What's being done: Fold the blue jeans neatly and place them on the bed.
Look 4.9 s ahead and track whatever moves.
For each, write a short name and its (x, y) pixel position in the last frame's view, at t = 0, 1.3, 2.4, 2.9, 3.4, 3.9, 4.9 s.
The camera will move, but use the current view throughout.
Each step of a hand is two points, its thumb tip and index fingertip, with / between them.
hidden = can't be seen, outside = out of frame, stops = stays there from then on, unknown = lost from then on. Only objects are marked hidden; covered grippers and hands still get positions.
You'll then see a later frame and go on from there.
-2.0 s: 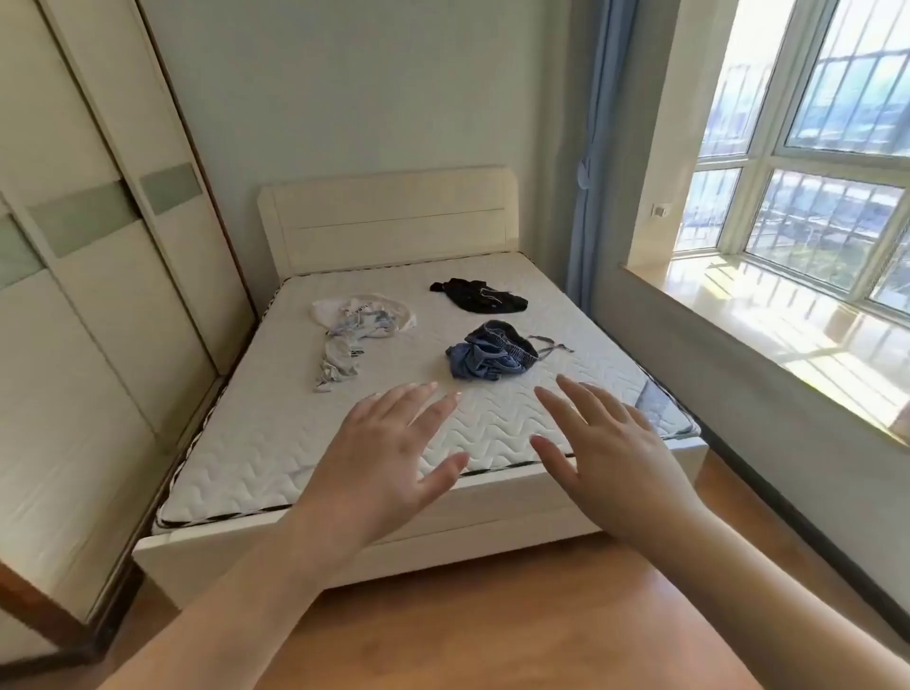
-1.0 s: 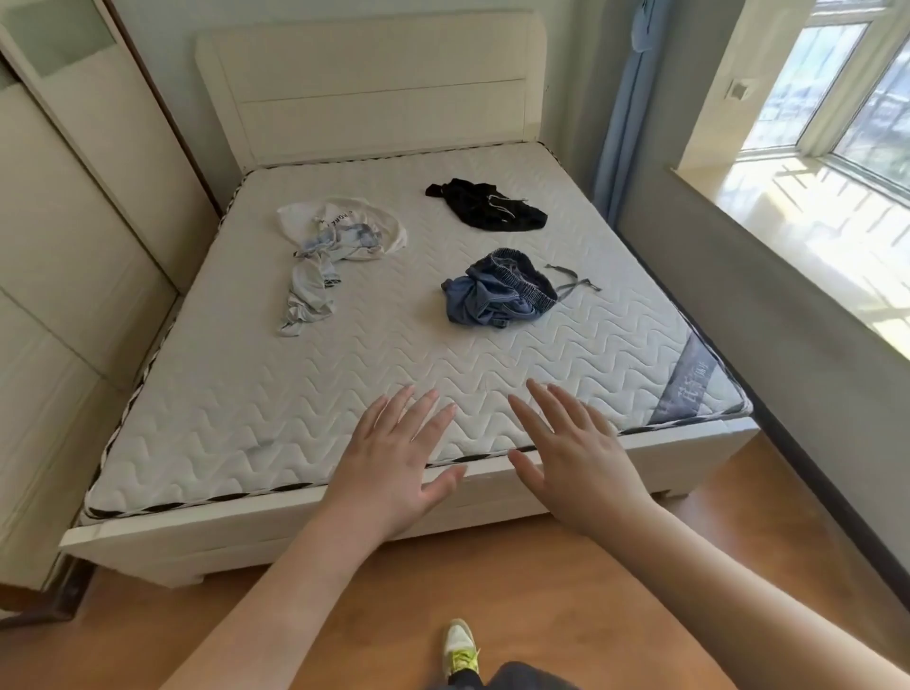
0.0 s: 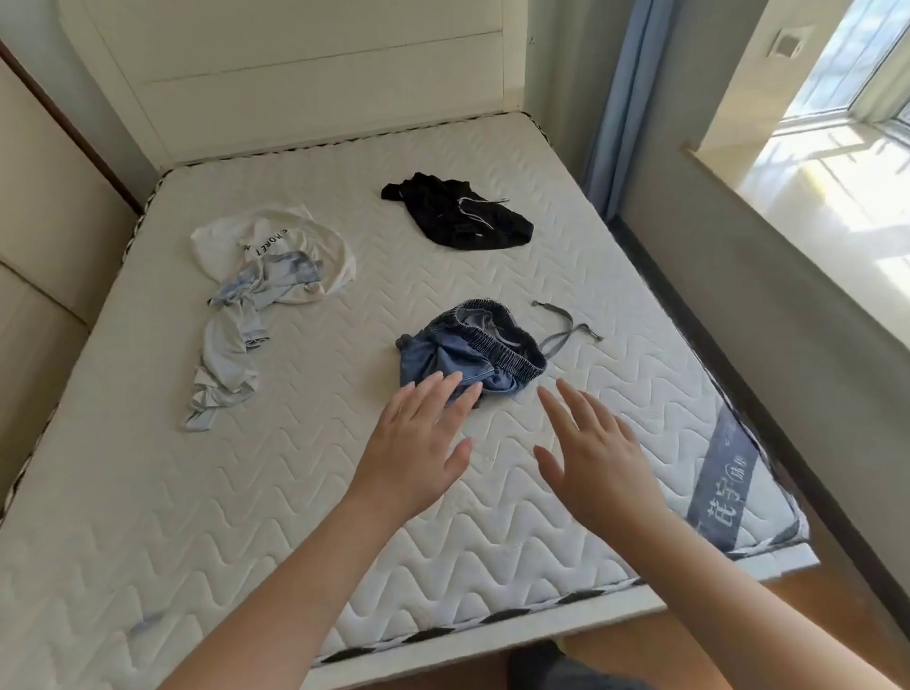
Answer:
blue jeans: (472, 349) (474, 353) (479, 374) (462, 401) (406, 418) (342, 440) (374, 360)
left hand: (467, 437)/(470, 388) (455, 336)/(461, 329) (434, 437)/(442, 421) (422, 407)/(448, 424) (376, 443)/(378, 452) (295, 441)/(320, 441) (323, 312)/(329, 272)
right hand: (535, 442)/(546, 381) (538, 381)/(530, 360) (543, 430)/(534, 425) (471, 456)/(461, 453) (425, 455)/(398, 435) (363, 422)/(340, 383) (412, 223)/(436, 224)

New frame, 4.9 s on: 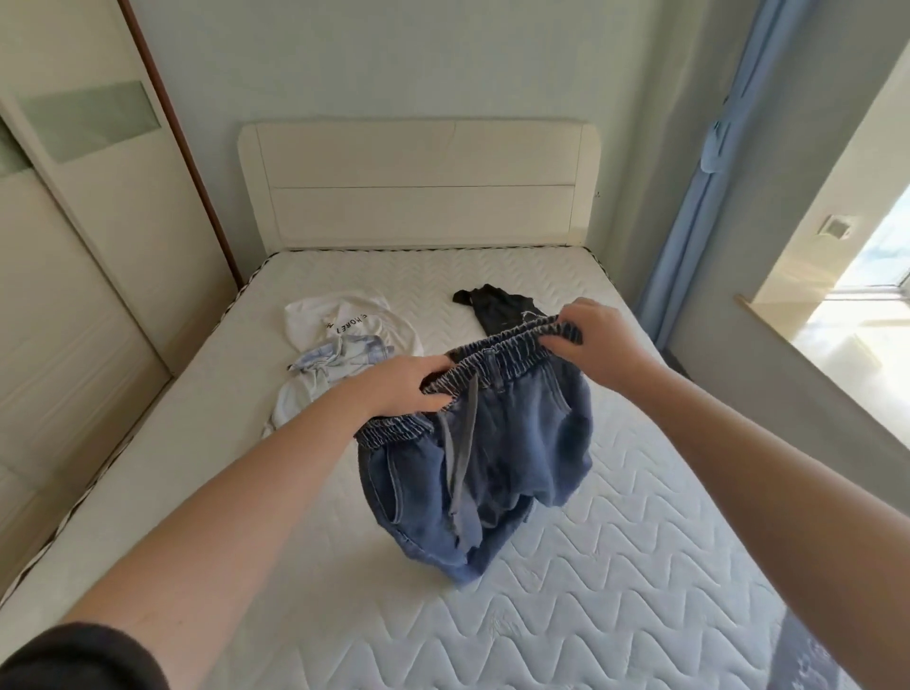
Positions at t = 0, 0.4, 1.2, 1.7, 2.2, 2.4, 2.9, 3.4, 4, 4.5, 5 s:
blue jeans: (481, 448) (534, 398) (551, 201) (591, 209) (561, 259) (566, 265) (556, 285) (527, 311) (560, 321) (565, 354) (575, 460)
left hand: (447, 397)/(453, 364) (429, 363)/(420, 359) outside outside (477, 40)/(466, 30) (526, 74)/(538, 77) (539, 79)/(544, 137) (520, 153)/(522, 127) (523, 222)/(514, 106) (561, 285)/(578, 177) (545, 366)/(564, 308)
right hand: (544, 338)/(566, 341) (631, 274)/(653, 281) outside outside (708, 58)/(679, 103) (669, 46)/(662, 84) (626, 130)/(562, 118) (638, 154)/(618, 148) (601, 204)/(600, 206) (584, 247)/(600, 216) (633, 383)/(613, 379)

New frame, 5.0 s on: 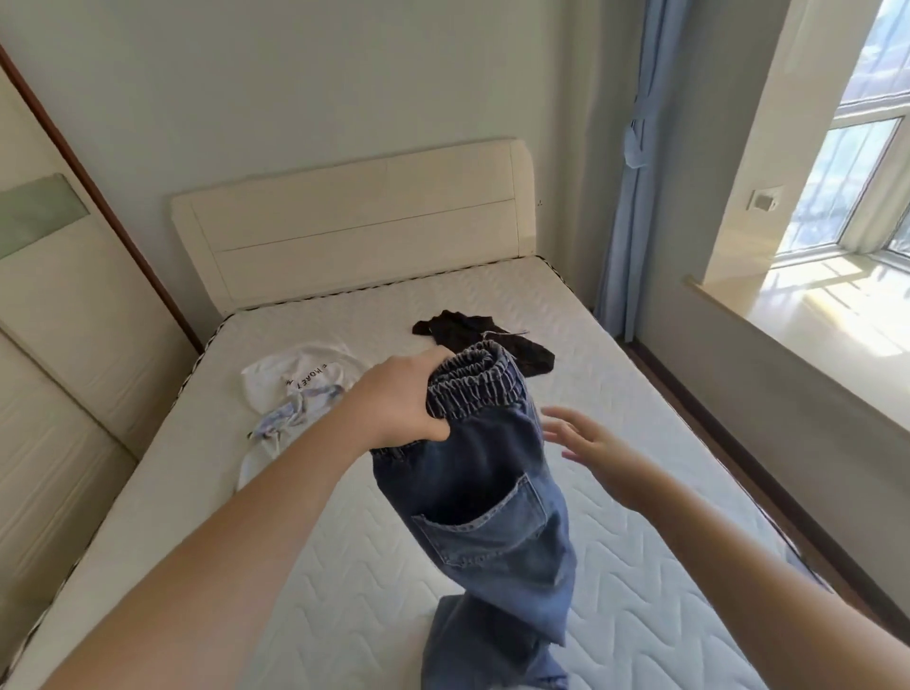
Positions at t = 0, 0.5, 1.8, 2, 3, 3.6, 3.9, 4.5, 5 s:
blue jeans: (491, 526) (492, 550) (564, 620) outside outside outside outside outside outside
left hand: (446, 428)/(460, 361) (446, 464)/(458, 402) (331, 631)/(327, 577) outside outside outside outside outside (483, 689)/(490, 660)
right hand: (549, 423)/(536, 418) (569, 499)/(541, 529) (702, 387)/(682, 402) (598, 531)/(596, 549) (392, 636)/(402, 652) (290, 656)/(291, 644) outside/(294, 665) outside/(453, 674) (605, 684)/(621, 655)

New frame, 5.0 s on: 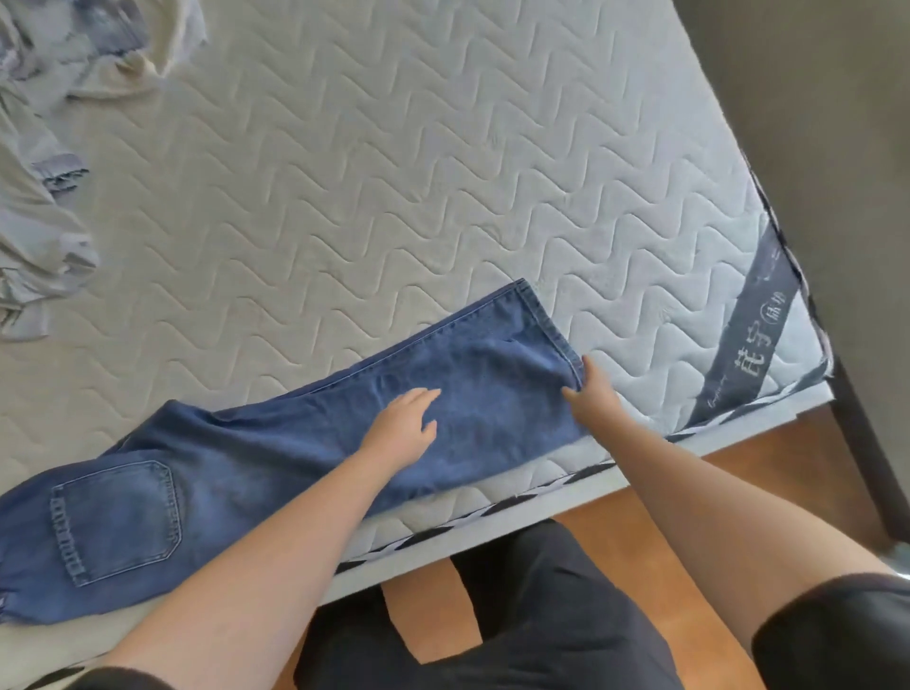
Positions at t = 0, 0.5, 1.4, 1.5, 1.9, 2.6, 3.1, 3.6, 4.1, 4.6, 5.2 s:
blue jeans: (313, 448) (328, 438) (312, 439) (317, 433) (360, 430) (459, 427) (469, 420) (480, 405) (394, 439) (375, 441) (372, 439)
left hand: (432, 418)/(436, 386) (483, 378)/(482, 367) (442, 350)/(449, 368) (447, 333)/(453, 357) (549, 336)/(550, 342) (543, 347)/(531, 319) (556, 330)/(549, 329) (567, 291)/(563, 277) (409, 361)/(403, 355) (362, 381)/(352, 369) (266, 403)/(251, 386)
right hand: (565, 391)/(583, 359) (564, 382)/(567, 374) (552, 375)/(564, 370) (558, 371)/(561, 378) (605, 416)/(602, 411) (611, 409)/(613, 405) (586, 412)/(604, 420) (626, 385)/(646, 394) (518, 436)/(523, 445) (459, 464)/(466, 473) (398, 442)/(397, 457)

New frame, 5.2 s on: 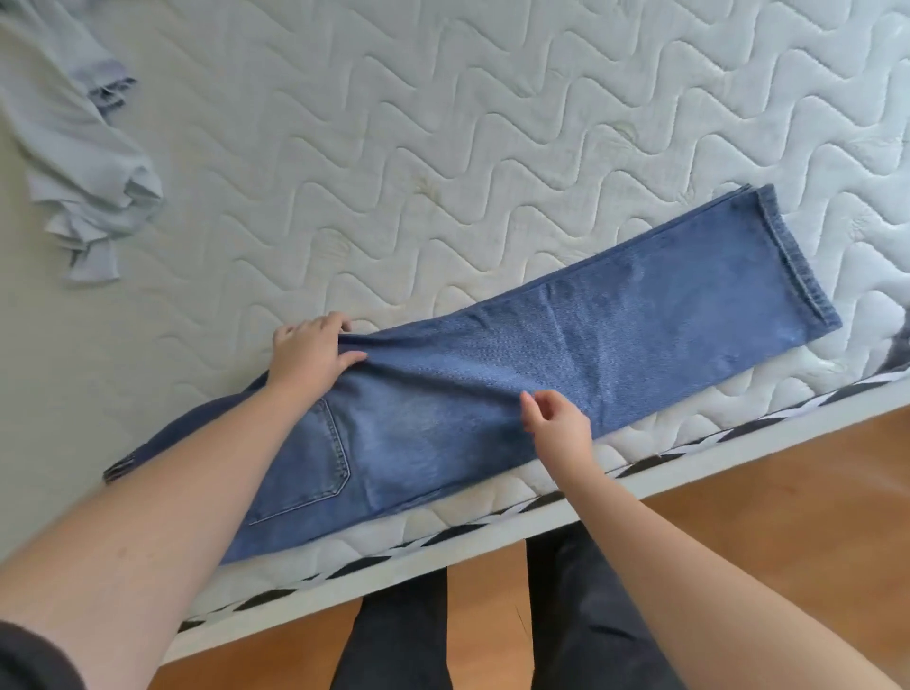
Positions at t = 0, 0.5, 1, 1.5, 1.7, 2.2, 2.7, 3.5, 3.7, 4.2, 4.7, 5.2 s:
blue jeans: (476, 391) (462, 408) (454, 408) (455, 407) (456, 406) (457, 406) (448, 400) (481, 389) (486, 392) (472, 396) stops
left hand: (365, 351)/(345, 332) (341, 365)/(334, 351) (315, 345)/(312, 335) (320, 324)/(304, 315) (322, 369)/(305, 354) (275, 391)/(250, 399) (201, 432)/(181, 437) (289, 412)/(298, 367) (316, 396)/(320, 363) (336, 406)/(293, 383) (338, 406)/(298, 379) (465, 348)/(454, 307)
right hand: (524, 394)/(522, 411) (385, 354)/(381, 329) (371, 332)/(384, 335) (399, 320)/(407, 306) (397, 345)/(405, 337) (353, 345)/(347, 311) (318, 330)/(326, 323) (364, 411)/(348, 403) (386, 426)/(360, 407) (351, 376)/(344, 342) (459, 341)/(476, 294) (603, 320)/(621, 278)

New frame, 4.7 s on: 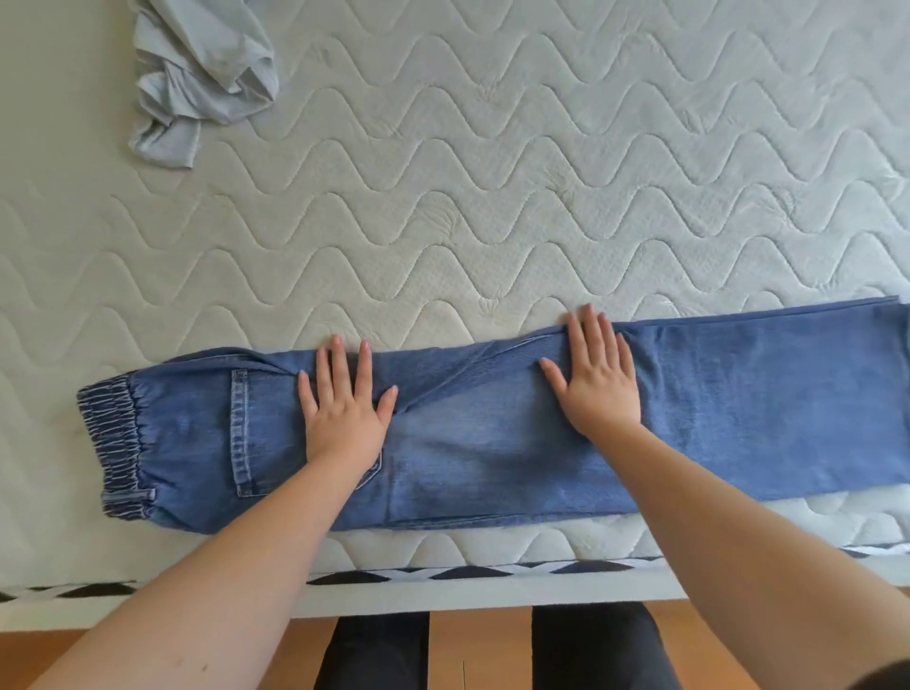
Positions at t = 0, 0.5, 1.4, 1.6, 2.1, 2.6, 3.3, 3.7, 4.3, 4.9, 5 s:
blue jeans: (505, 424) (505, 424) (562, 412) (578, 410) (498, 439) (420, 430) (401, 428) stops
left hand: (388, 388)/(355, 343) (560, 369)/(556, 320) (713, 435)/(732, 354) (726, 430)/(736, 355) (494, 376)/(487, 323) (404, 415)/(406, 373) (410, 392)/(380, 406) (413, 421)/(387, 441) (414, 380)/(417, 334) (455, 415)/(441, 351) (457, 412)/(440, 350)
right hand: (545, 360)/(577, 315) (708, 388)/(737, 349) (891, 390)/(906, 384) (909, 396)/outside (713, 395)/(748, 319) (482, 412)/(481, 369) (421, 483)/(432, 442) (477, 542)/(456, 530) (484, 423)/(477, 375) (551, 367)/(575, 314) (571, 366)/(597, 314)

